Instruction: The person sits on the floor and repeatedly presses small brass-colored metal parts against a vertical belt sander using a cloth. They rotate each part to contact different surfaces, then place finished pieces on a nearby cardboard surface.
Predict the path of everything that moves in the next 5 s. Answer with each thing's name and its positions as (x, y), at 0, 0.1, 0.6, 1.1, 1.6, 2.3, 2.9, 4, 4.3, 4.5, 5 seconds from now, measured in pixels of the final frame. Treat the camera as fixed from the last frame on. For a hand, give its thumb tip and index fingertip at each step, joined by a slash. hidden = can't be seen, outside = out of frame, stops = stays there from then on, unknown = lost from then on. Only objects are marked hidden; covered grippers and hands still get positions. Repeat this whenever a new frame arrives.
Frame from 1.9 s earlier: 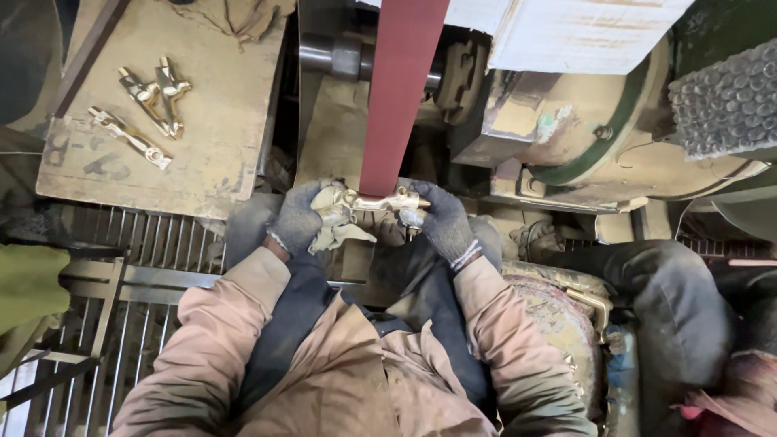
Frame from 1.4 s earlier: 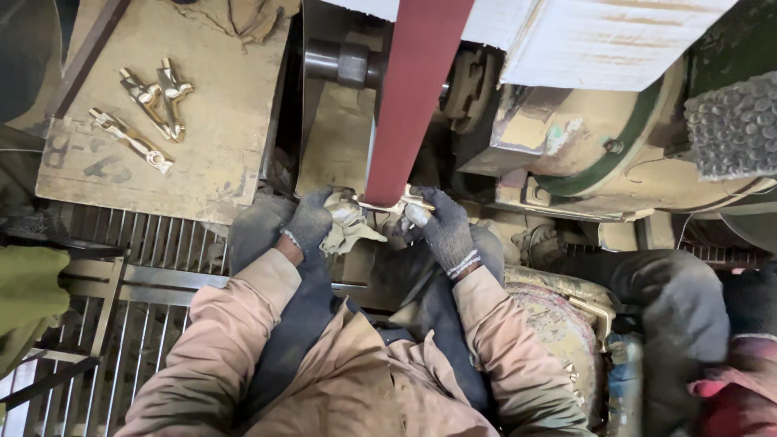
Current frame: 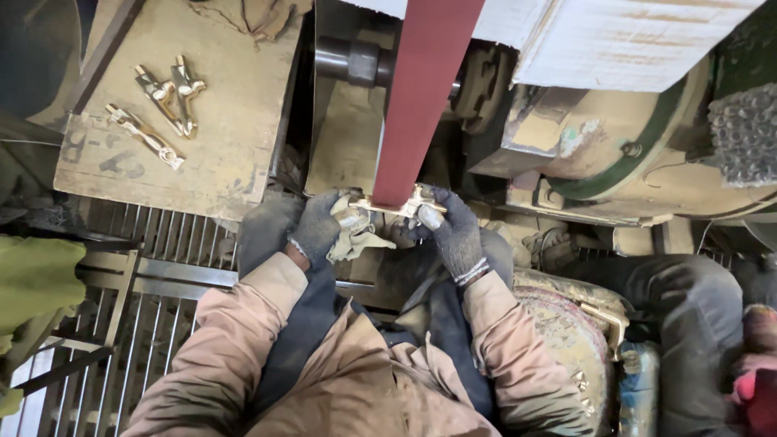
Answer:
brass tap body: (391, 208) (392, 206) (392, 207) (410, 270) (413, 233) (403, 222) (392, 203) (410, 283) (457, 289) (479, 299) (572, 341)
dirty beige cloth rag: (353, 233) (356, 233) (360, 238) (353, 282) (359, 252) (356, 247) (354, 235) (351, 272) (355, 267) stops
left hand: (369, 204)/(374, 191) (369, 203)/(372, 196) (377, 206)/(372, 202) (368, 268)/(379, 248) (381, 230)/(391, 215) (371, 224)/(382, 208) (376, 200)/(380, 197) (373, 268)/(389, 237) (377, 264)/(387, 242) (379, 268)/(390, 245) (372, 271)/(387, 254)
right hand: (424, 206)/(419, 192) (426, 200)/(419, 192) (429, 191)/(424, 204) (444, 280)/(440, 259) (441, 243)/(445, 223) (432, 235)/(436, 209) (422, 189)/(416, 185) (437, 324)/(425, 282) (467, 339)/(462, 290) (480, 350)/(480, 301) (566, 378)/(564, 357)

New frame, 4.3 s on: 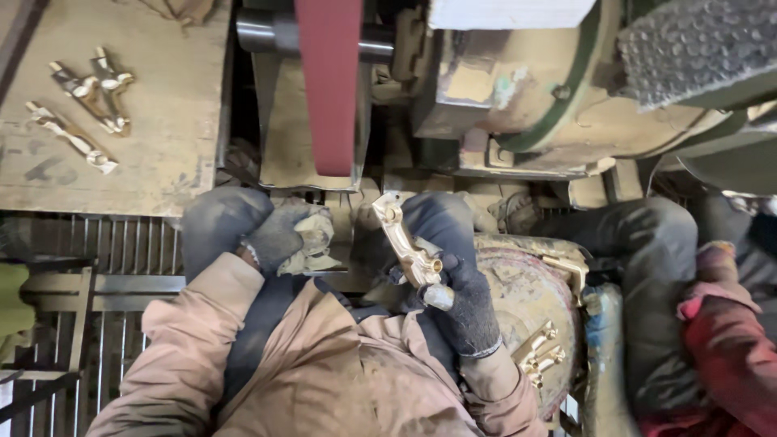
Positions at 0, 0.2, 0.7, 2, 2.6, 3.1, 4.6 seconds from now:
brass tap body: (406, 243) (426, 251) (518, 285) (520, 303) stops
brass tap body: (70, 136) (70, 136) (70, 136) (70, 136) (77, 149) (129, 185) (375, 240)
dirty beige cloth rag: (312, 243) (312, 244) (315, 244) (141, 176) (137, 200) (148, 235) (269, 290)
left hand: (334, 238)/(342, 215) (336, 241)/(346, 217) (331, 246)/(345, 228) (160, 166)/(131, 139) (114, 176)/(90, 145) (138, 204)/(113, 202) (287, 300)/(289, 278)
right hand: (424, 293)/(418, 250) (440, 303)/(438, 259) (526, 321)/(525, 304) (414, 234)/(413, 216) (414, 228)/(420, 220) (413, 230)/(410, 212) (309, 266)/(296, 251)

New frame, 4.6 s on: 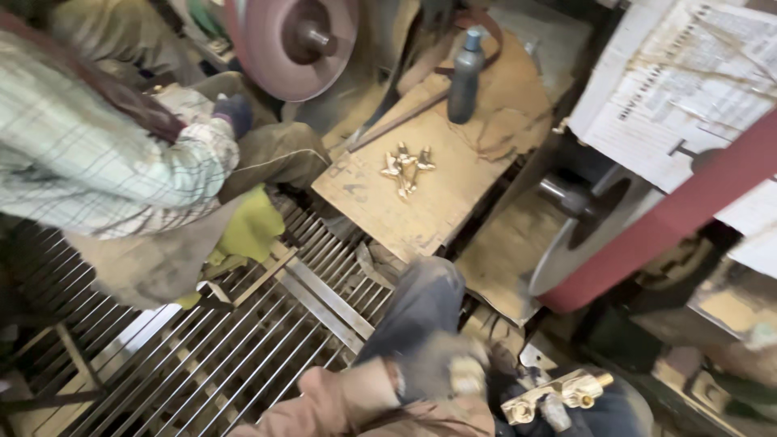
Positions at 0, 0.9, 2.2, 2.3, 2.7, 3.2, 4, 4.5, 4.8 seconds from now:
brass tap body: (556, 396) (506, 421) (540, 333) (540, 332) (543, 333) (527, 337) (527, 336) (521, 388) (515, 359)
dirty beige cloth rag: (465, 369) (484, 381) (531, 333) (529, 333) (536, 341) (530, 348) (511, 348) (504, 356) (510, 339)
left hand: (476, 388)/(483, 372) (497, 353)/(512, 372) (561, 338)/(564, 314) (556, 338)/(564, 320) (569, 351)/(572, 340) (555, 356)/(565, 344) (540, 350)/(546, 340) (505, 374)/(525, 348) (507, 341)/(531, 318)
right hand: (505, 374)/(497, 355) outside/(558, 434) (579, 346)/(602, 332) (580, 342)/(604, 323) (585, 317)/(597, 296) (587, 301)/(582, 296) (599, 320)/(586, 317) (591, 426)/(588, 390) (570, 405)/(587, 393)

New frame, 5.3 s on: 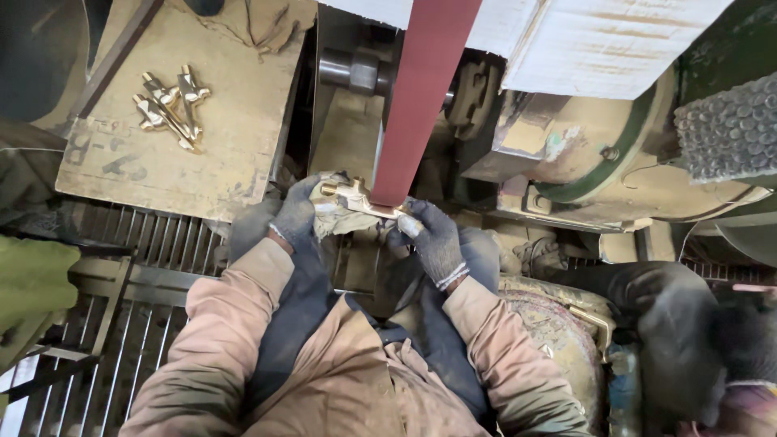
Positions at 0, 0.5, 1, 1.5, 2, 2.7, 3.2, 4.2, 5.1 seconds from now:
brass tap body: (362, 202) (365, 200) (364, 201) (365, 202) (362, 200) (379, 261) (425, 294) (388, 256) (390, 209)
dirty beige cloth rag: (340, 215) (349, 219) (347, 220) (345, 217) (344, 219) (345, 281) (359, 306) (338, 268) (355, 222)
left hand: (354, 189)/(360, 162) (357, 187)/(361, 177) (355, 198)/(361, 169) (344, 196)/(363, 174) (346, 181)/(362, 182) (336, 272)/(351, 240) (367, 320)/(373, 284) (354, 268)/(356, 243) (372, 197)/(378, 186)
right hand: (403, 215)/(398, 206) (405, 195)/(396, 204) (406, 211)/(398, 206) (403, 219)/(402, 205) (398, 214)/(394, 212) (418, 280)/(423, 238) (433, 283)/(413, 273) (415, 275)/(419, 249) (410, 206)/(411, 198)

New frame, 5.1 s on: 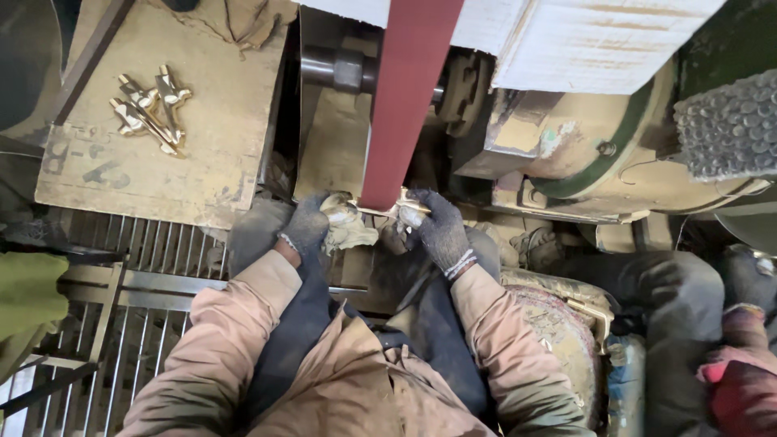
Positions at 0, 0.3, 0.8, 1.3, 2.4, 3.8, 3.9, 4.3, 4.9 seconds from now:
brass tap body: (381, 210) (377, 209) (380, 212) (380, 208) (383, 216) (406, 240) (405, 230) (401, 217) (384, 214)
dirty beige cloth rag: (346, 226) (347, 226) (347, 233) (347, 229) (345, 243) (357, 257) (361, 247) (362, 237) (342, 240)
left hand: (362, 199)/(368, 187) (360, 196)/(368, 185) (359, 205)/(365, 188) (360, 202)/(368, 187) (355, 226)/(358, 206) (372, 242)/(380, 222) (373, 224)/(384, 211) (375, 210)/(383, 197) (352, 218)/(360, 202)
right hand: (402, 207)/(403, 197) (400, 197)/(402, 197) (402, 208)/(406, 192) (404, 197)/(400, 193) (415, 213)/(411, 204) (426, 256)/(438, 235) (425, 243)/(432, 226) (423, 225)/(434, 208) (408, 220)/(412, 202)

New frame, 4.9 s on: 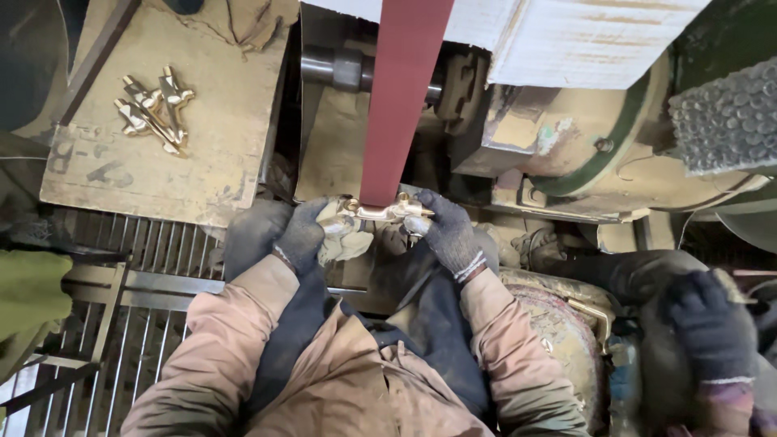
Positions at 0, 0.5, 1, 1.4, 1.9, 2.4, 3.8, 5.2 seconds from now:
brass tap body: (384, 211) (380, 207) (375, 268) (452, 283) (573, 387) (546, 385) hidden hidden
brass tap body: hidden hidden hidden hidden hidden (161, 167) (117, 150) (171, 237)
dirty beige cloth rag: (342, 237) (344, 235) (341, 271) (345, 260) (343, 266) (343, 262) (193, 208) (122, 244)
left hand: (352, 215)/(360, 199) (347, 208)/(363, 195) (359, 262)/(373, 234) (362, 251)/(367, 237) (357, 259)/(362, 250) (359, 259)/(366, 244) (176, 186)/(159, 166) (122, 237)/(91, 210)
right hand: (407, 217)/(412, 199) (404, 199)/(399, 195) (393, 318)/(387, 280) (451, 335)/(459, 300) (571, 398)/(567, 393) (569, 374)/(577, 363) (453, 250)/(458, 236) (428, 263)/(434, 250)

